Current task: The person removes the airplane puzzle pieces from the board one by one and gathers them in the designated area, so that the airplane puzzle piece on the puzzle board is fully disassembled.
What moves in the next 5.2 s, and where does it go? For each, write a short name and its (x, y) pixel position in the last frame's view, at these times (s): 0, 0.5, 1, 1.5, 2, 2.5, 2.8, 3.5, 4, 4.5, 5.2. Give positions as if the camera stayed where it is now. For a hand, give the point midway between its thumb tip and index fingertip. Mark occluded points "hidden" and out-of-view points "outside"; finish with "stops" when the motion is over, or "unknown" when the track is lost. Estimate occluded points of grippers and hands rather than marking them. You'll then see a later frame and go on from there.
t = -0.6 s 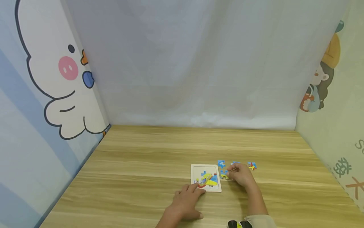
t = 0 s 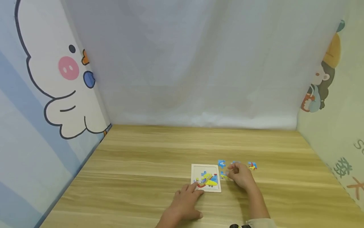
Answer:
yellow and blue airplane body puzzle piece: (206, 176) (206, 176) (206, 176) (204, 177) (205, 177) (204, 177) (205, 176) (220, 177) (232, 177) (239, 178) (239, 178)
left hand: (200, 198) (207, 197) (210, 200) unknown
right hand: (223, 169) (215, 168) (205, 170) (201, 174) (202, 175) (202, 171) (202, 170) (216, 170) (227, 171) (235, 170) (235, 170)

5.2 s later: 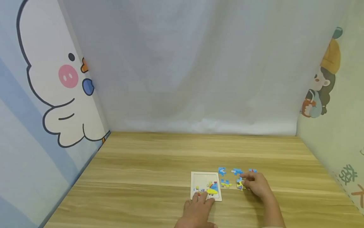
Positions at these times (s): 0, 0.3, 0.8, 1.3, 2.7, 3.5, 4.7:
blue, red and yellow airplane tail puzzle piece: (213, 185) (213, 185) (213, 185) (213, 185) (215, 186) (214, 186) (224, 184)
right hand: (236, 176) (236, 175) (236, 175) (228, 175) (212, 184) (213, 182) (223, 178)

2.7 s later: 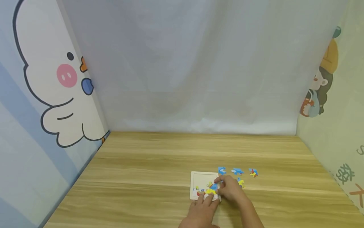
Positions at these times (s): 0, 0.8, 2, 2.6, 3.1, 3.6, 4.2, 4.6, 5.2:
blue, red and yellow airplane tail puzzle piece: (213, 186) (213, 185) (223, 184) (237, 181) (247, 182) (254, 182) stops
right hand: (211, 183) (212, 181) (221, 178) (234, 174) (243, 176) (251, 177) (254, 177) (253, 177) (250, 174)

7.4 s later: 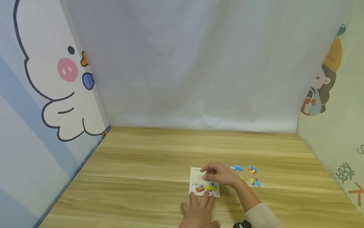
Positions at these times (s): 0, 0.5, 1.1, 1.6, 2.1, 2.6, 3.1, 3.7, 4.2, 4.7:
white corner puzzle piece with red patch: (196, 187) (196, 187) (195, 187) (195, 183) (204, 178) (211, 181) (219, 187) (226, 191) stops
right hand: (199, 171) (193, 178) (194, 180) (192, 176) (201, 169) (208, 173) (215, 178) (222, 182) stops

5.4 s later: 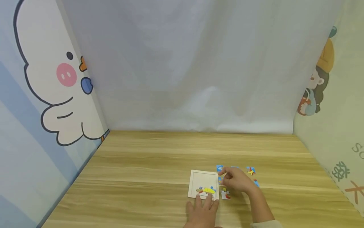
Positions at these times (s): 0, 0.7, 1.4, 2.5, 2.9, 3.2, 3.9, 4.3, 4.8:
white, red and yellow edge puzzle piece: (201, 191) (201, 191) (201, 190) (206, 183) (221, 183) (229, 186) (240, 193) (240, 194) (244, 193)
left hand: (216, 208) (217, 206) (216, 207) (216, 207) (215, 206) (218, 207) (218, 205) (218, 206) (212, 201)
right hand: (215, 175) (200, 177) (198, 185) (204, 176) (218, 176) (225, 178) (237, 186) (238, 186) (229, 181)

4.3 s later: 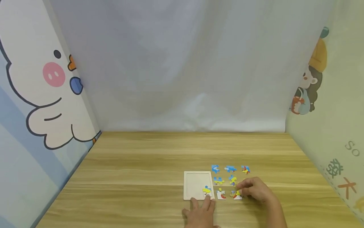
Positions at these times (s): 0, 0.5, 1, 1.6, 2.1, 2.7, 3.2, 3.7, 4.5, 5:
white corner puzzle piece with yellow wing: (207, 191) (207, 191) (207, 191) (208, 191) (207, 191) (206, 190) (211, 190) (224, 191) (242, 193) (250, 194)
left hand: (213, 208) (207, 203) (195, 193) stops
right hand: (234, 186) (224, 181) (207, 185) (204, 187) (204, 187) (204, 183) (209, 183) (221, 184) (239, 187) (247, 188)

